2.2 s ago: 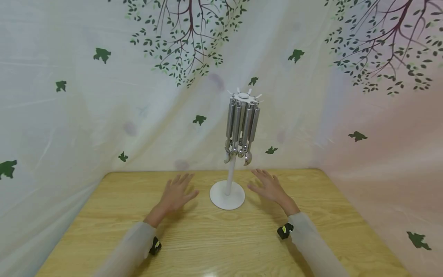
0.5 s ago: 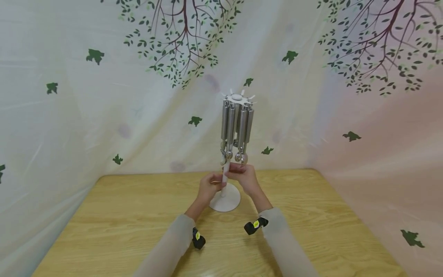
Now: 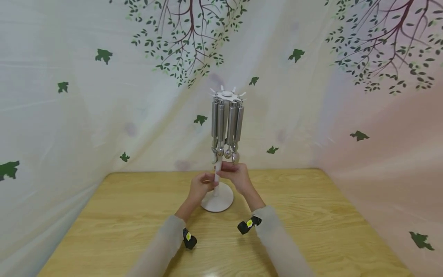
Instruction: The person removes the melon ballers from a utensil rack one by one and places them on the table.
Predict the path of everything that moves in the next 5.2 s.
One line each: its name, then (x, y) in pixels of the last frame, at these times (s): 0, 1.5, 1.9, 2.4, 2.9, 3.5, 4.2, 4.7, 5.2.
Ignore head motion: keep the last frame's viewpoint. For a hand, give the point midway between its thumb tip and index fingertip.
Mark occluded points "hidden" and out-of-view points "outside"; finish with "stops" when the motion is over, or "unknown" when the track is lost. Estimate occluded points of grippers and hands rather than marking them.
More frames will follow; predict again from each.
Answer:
white utensil rack: (221, 151) (186, 152) (184, 152) stops
large steel melon baller: (238, 135) (196, 133) (192, 136) stops
left hand: (217, 181) (187, 181) (186, 181) (187, 179) stops
right hand: (219, 168) (187, 170) (186, 170) (187, 171) (204, 154) (200, 131) (194, 133) stops

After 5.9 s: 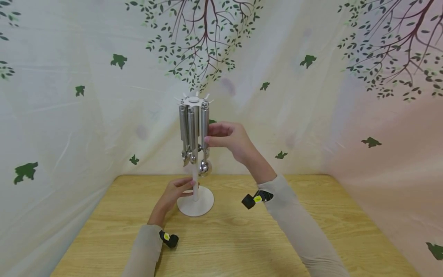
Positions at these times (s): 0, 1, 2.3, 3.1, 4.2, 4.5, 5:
large steel melon baller: (206, 138) (230, 164) (229, 196) (228, 199) stops
right hand: (206, 136) (231, 158) (230, 186) (228, 190) stops

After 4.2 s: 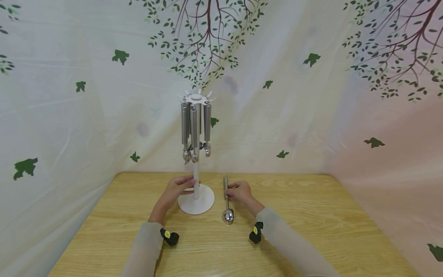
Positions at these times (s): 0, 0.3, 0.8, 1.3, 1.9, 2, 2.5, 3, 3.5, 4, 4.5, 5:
right hand: (227, 190) (227, 190) (227, 190) (227, 190) (228, 184) (228, 181) (221, 156) (218, 133) (214, 126) (210, 129) stops

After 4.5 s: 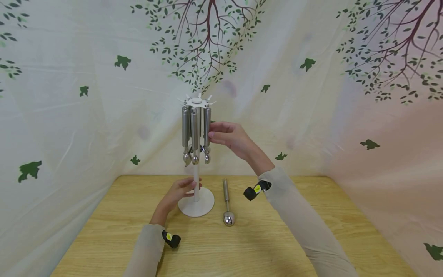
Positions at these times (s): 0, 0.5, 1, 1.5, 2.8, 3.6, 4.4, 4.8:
small steel melon baller: (207, 134) (208, 135) (209, 135) (214, 130) (235, 158) (239, 185) (236, 194) (234, 196)
right hand: (210, 132) (211, 133) (211, 131) (215, 127) (236, 154) (240, 180) (237, 189) (234, 191)

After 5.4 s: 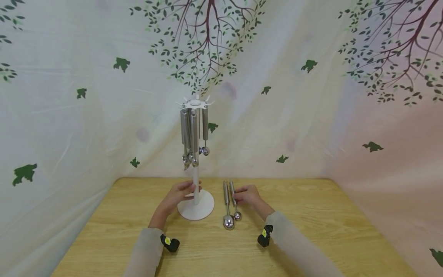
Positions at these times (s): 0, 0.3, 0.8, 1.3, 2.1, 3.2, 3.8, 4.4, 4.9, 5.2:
right hand: (234, 194) (234, 195) (234, 196) (234, 196) (235, 190) (206, 145) (197, 140) stops

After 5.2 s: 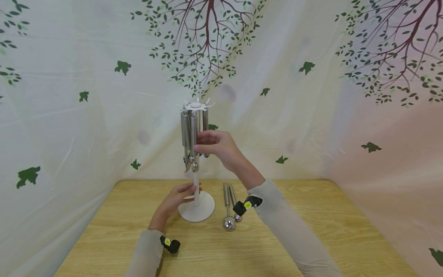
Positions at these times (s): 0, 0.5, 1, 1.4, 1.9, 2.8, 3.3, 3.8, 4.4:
small oval steel melon baller: (195, 142) (194, 141) (193, 140) (196, 143) (206, 151) (240, 176) (242, 189) (240, 196) (240, 199)
right hand: (196, 143) (196, 142) (195, 142) (198, 145) (208, 153) (241, 175) (242, 188) (241, 191) (240, 194)

